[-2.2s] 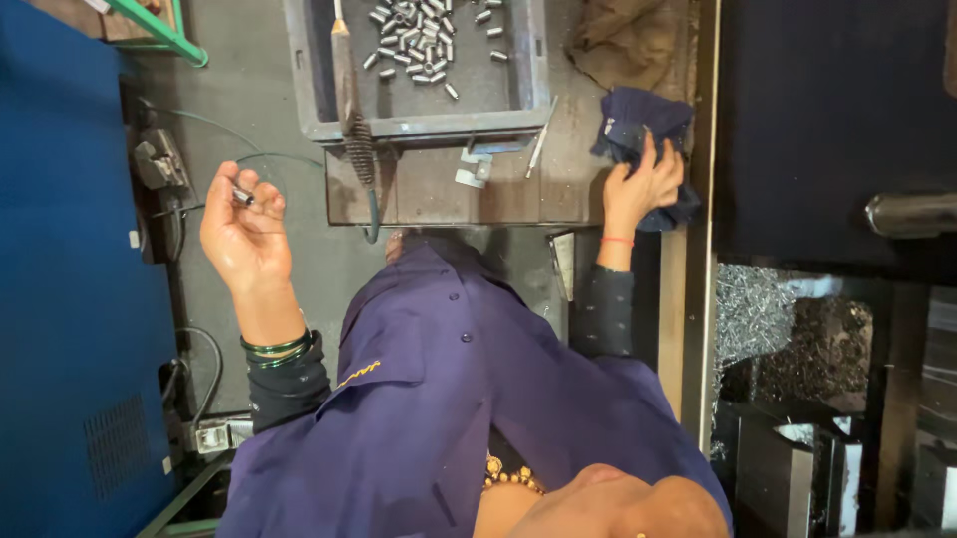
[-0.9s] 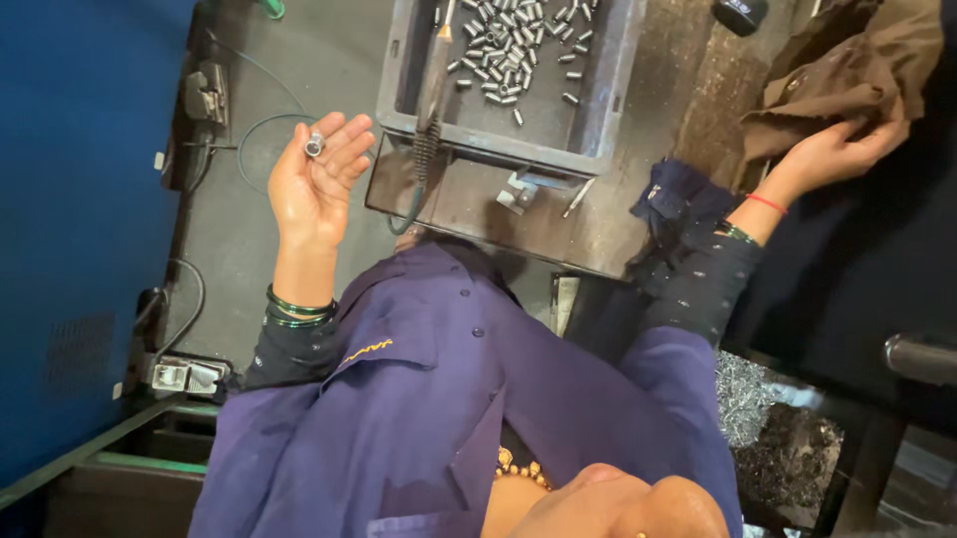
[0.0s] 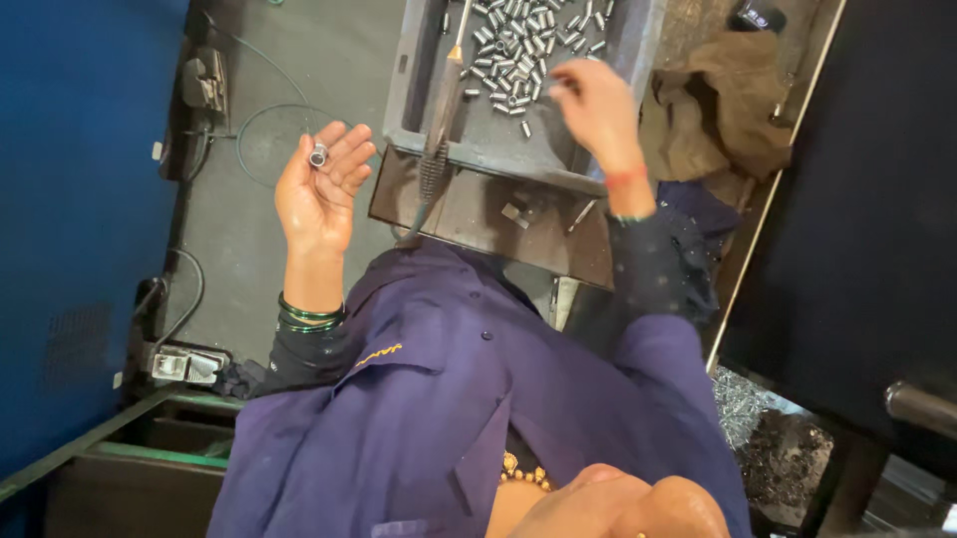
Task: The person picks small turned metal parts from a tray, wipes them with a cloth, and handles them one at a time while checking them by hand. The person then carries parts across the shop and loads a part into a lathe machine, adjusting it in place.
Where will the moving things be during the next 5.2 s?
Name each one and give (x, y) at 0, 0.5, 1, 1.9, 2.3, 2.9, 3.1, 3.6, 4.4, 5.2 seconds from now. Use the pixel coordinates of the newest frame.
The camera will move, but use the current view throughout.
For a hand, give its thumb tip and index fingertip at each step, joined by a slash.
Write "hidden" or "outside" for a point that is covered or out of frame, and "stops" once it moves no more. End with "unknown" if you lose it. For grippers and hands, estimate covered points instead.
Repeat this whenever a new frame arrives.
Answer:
small hollow steel sleeve: (318, 155) (268, 167) (299, 136) (295, 183) (324, 228) (305, 279) (259, 314) (260, 355) (292, 316) (280, 334)
small hollow steel sleeve: hidden (517, 102) (571, 120) hidden hidden hidden hidden hidden hidden hidden
small hollow steel sleeve: hidden hidden hidden hidden hidden hidden hidden (442, 269) (423, 251) (381, 391)
left hand: (301, 138)/(337, 129) (249, 151)/(282, 136) (281, 119)/(319, 110) (279, 167)/(314, 156) (309, 214)/(344, 204) (290, 266)/(326, 255) (244, 303)/(277, 288) (245, 345)/(263, 333) (282, 305)/(296, 297) (265, 324)/(285, 310)
right hand: (560, 90)/(558, 75) (516, 121)/(520, 111) (591, 100)/(565, 109) (610, 165)/(618, 144) (683, 263)/(684, 251) (633, 341)/(637, 330) (527, 330)/(528, 322) (442, 263)/(443, 252) (434, 245)/(436, 234) (422, 347)/(424, 343)

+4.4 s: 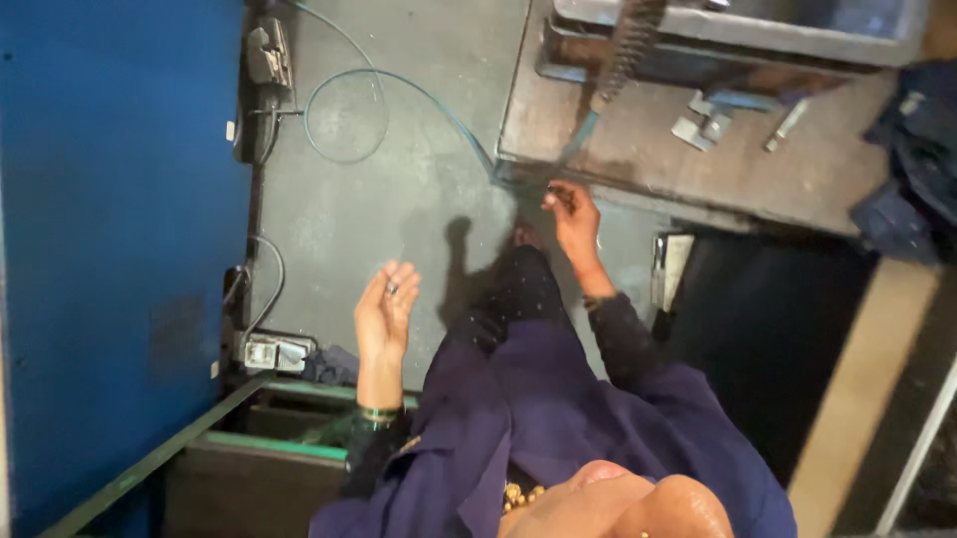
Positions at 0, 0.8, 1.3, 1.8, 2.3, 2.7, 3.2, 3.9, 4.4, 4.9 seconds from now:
small hollow steel sleeve: (390, 287) (391, 303) (365, 296) (383, 253) (345, 256) (206, 179) (127, 222) (74, 156) (86, 170) (94, 170)
small hollow steel sleeve: (549, 194) (625, 344) (642, 148) (647, 114) (647, 125) stops
left hand: (379, 274)/(393, 264) (375, 291)/(395, 274) (343, 285)/(361, 264) (361, 243)/(383, 220) (323, 253)/(346, 239) (174, 176)/(198, 157) (100, 219)/(112, 205) (43, 148)/(56, 135) (57, 163)/(66, 150) (64, 163)/(77, 151)
right hand: (549, 191)/(551, 178) (622, 300)/(636, 291) (636, 142)/(645, 122) (635, 108)/(651, 84) (469, 156)/(468, 145) (295, 57)/(296, 43) outside outside outside outside

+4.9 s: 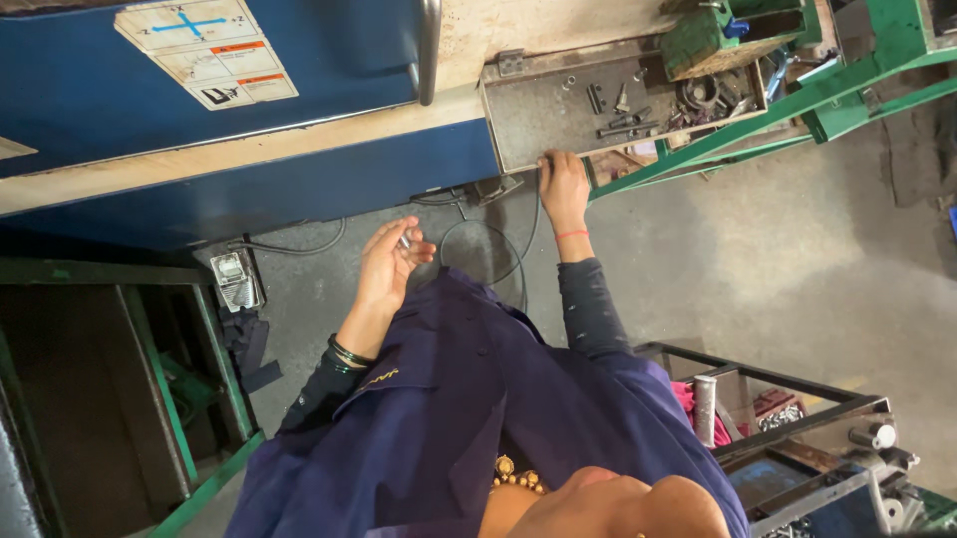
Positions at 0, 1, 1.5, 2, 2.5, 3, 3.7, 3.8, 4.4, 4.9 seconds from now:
small hollow steel sleeve: (404, 241) (493, 206) (499, 247) (504, 275) (503, 416) outside outside outside hidden hidden
small hollow steel sleeve: (592, 184) (543, 210) (533, 218) (533, 303) hidden hidden outside outside hidden hidden
left hand: (401, 224)/(412, 223) (543, 226)/(522, 191) (533, 231)/(531, 201) (512, 284)/(510, 269) (500, 430)/(506, 415) outside outside outside outside outside
right hand: (541, 155)/(546, 150) (540, 215)/(537, 198) (530, 219)/(520, 207) (548, 306)/(533, 294) (503, 457)/(504, 441) outside outside outside outside outside

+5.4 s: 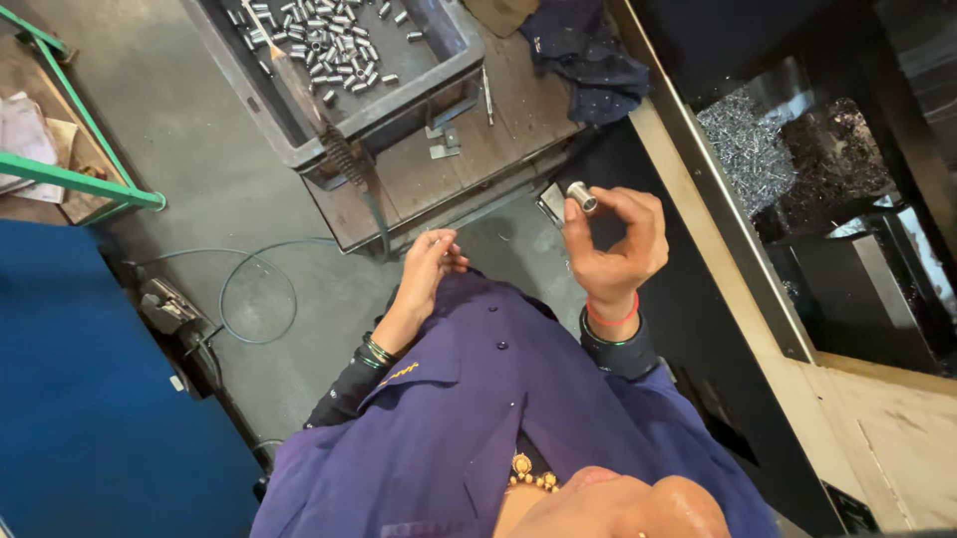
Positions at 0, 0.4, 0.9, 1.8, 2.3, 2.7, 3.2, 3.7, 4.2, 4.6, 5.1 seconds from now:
small hollow steel sleeve: hidden hidden hidden (396, 253) (404, 310) (411, 298) (347, 252) (276, 212) (285, 257) (285, 222) (290, 227)
small hollow steel sleeve: (582, 197) (578, 211) (487, 178) hidden hidden hidden hidden hidden hidden hidden hidden
small hollow steel sleeve: hidden hidden hidden hidden hidden hidden hidden (402, 31) (384, 9) outside (377, 40)
left hand: (447, 238)/(452, 236) (442, 254)/(447, 251) (424, 242)/(430, 238) (392, 237)/(399, 229) (398, 298)/(404, 289) (406, 286)/(413, 276) (354, 237)/(361, 235) (264, 206)/(266, 196) (269, 253)/(272, 242) (266, 218)/(274, 205) (273, 222)/(282, 210)
right hand: (572, 199)/(601, 192) (566, 208)/(595, 208) (483, 175)/(494, 168) (615, 277)/(615, 267) (613, 312)/(613, 304) (607, 309)/(606, 301) (553, 237)/(553, 231) (413, 31)/(409, 20) (398, 60)/(398, 54) outside (372, 31)/(367, 28)

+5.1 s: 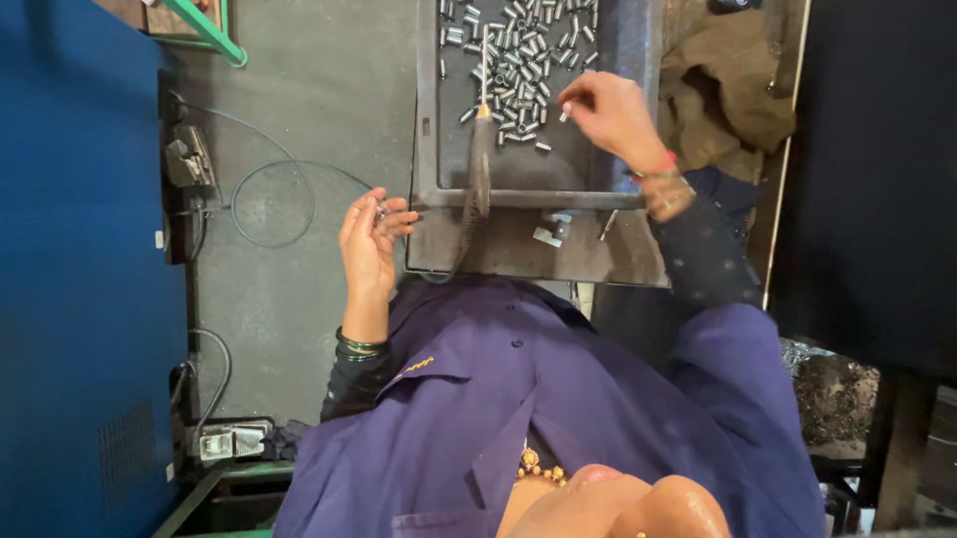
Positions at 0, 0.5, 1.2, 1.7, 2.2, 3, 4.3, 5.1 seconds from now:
small hollow steel sleeve: (378, 214) (357, 235) (379, 213) (368, 232) (368, 238) (369, 231) (369, 232) (403, 188)
small hollow steel sleeve: hidden (545, 131) (566, 120) hidden hidden hidden hidden hidden
small hollow steel sleeve: hidden hidden hidden hidden (524, 141) (554, 119) (533, 136) (551, 141)
left hand: (368, 202)/(380, 193) (345, 223)/(356, 213) (368, 201)/(380, 192) (358, 221)/(369, 210) (356, 225)/(368, 215) (358, 220)/(370, 211) (357, 222)/(368, 212) (379, 174)/(417, 180)
right hand: (566, 104)/(564, 97) (539, 152)/(547, 137) (572, 128)/(578, 115) (567, 137)/(566, 132) (524, 158)/(527, 136) (559, 106)/(559, 130) (540, 132)/(554, 146) (548, 144)/(556, 129)

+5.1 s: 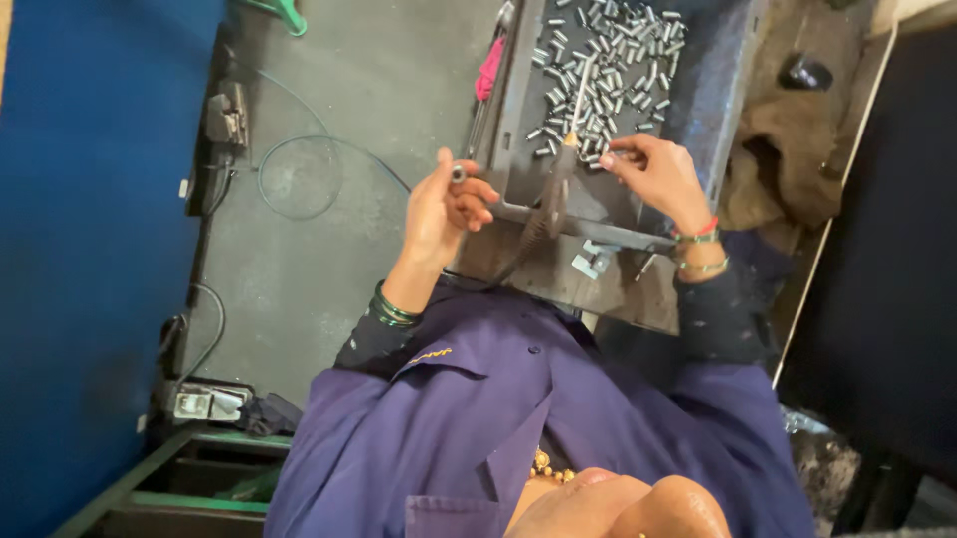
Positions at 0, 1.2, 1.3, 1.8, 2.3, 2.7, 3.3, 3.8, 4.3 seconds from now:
small hollow steel sleeve: (458, 175) (555, 200) (584, 233) (591, 308) (493, 393) (404, 473) (369, 481) (370, 477) (393, 464)
left hand: (438, 156)/(472, 170) (562, 205)/(567, 180) (583, 236)/(594, 209) (581, 310)/(602, 298) (489, 400)/(506, 395) (396, 472)/(413, 476) (361, 473)/(378, 473) (364, 470)/(376, 476) (385, 458)/(397, 464)
right hand: (604, 160)/(614, 148) (629, 251)/(636, 239) (614, 272)/(632, 260) (593, 317)/(608, 319) (493, 406)/(505, 411) (386, 482)/(403, 493) (350, 486)/(363, 496) (360, 477)/(373, 485) (381, 470)/(395, 469)

